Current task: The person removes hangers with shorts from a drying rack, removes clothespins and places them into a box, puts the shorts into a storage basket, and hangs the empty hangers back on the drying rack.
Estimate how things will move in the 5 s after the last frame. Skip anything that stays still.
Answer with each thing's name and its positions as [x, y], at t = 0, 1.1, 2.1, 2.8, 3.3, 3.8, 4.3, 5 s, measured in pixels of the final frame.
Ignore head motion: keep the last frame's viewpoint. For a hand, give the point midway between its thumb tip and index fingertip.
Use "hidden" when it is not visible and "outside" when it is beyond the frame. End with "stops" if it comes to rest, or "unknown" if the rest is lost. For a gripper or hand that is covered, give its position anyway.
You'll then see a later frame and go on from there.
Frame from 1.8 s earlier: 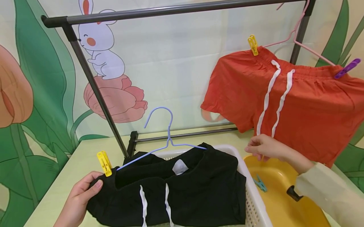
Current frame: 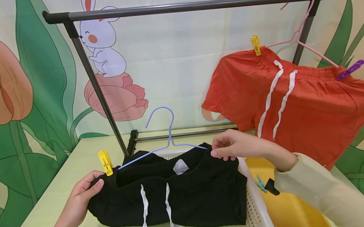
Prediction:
right hand: [207, 151] [188, 153] [171, 154] [157, 151] [148, 151] [138, 149] [131, 150] [120, 152]

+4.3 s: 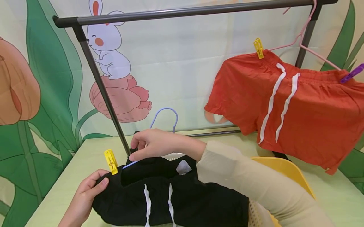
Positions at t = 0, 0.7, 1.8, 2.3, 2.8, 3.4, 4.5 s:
yellow clothespin: [111, 162] [111, 162] [112, 164] [112, 163] [112, 163] [120, 154] [120, 157]
black shorts with white drawstrings: [174, 191] [173, 191] [170, 197] [169, 197] [169, 198] [170, 196] [173, 193]
right hand: [135, 150] [124, 152] [113, 152] [113, 150] [114, 149] [122, 142] [121, 144]

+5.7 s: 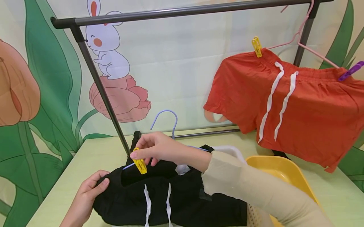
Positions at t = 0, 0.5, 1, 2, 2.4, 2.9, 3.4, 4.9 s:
yellow clothespin: [140, 163] [152, 163] [166, 164] [195, 159] [205, 155] [222, 151] [236, 152] [259, 167]
right hand: [136, 150] [147, 150] [159, 151] [184, 146] [194, 142] [209, 138] [222, 139] [241, 155]

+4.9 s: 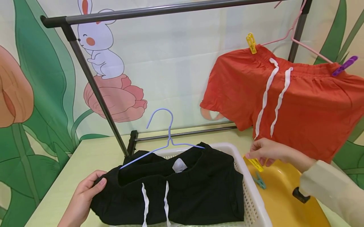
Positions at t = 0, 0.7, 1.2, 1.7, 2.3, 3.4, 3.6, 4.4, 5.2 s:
yellow clothespin: [255, 163] [260, 170] [265, 175] [268, 179] stops
right hand: [238, 152] [242, 158] [246, 163] [249, 165] [250, 167] [251, 163] [249, 160] [232, 145] [218, 140]

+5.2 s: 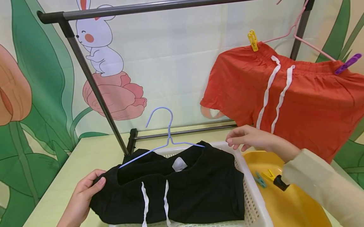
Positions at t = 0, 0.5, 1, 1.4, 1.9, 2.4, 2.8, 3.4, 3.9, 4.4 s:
black shorts with white drawstrings: [170, 189] [170, 189] [170, 189] [170, 189] [170, 189] [171, 189] [172, 188] [174, 188] [177, 189] [180, 188]
right hand: [218, 139] [209, 137] [203, 139] [202, 142] [199, 143] [199, 143] [200, 141] [203, 140] stops

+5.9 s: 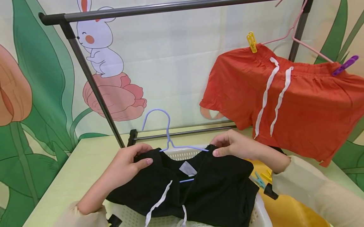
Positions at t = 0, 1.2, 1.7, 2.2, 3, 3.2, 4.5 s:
blue wire hanger: [169, 145] [167, 149] [161, 148] [157, 147] [153, 143] [152, 143] [154, 138]
left hand: [153, 151] [156, 151] [151, 150] [147, 148] [144, 147] [143, 147] [148, 144]
right hand: [204, 148] [208, 153] [218, 151] [225, 150] [231, 151] [232, 151] [223, 169]

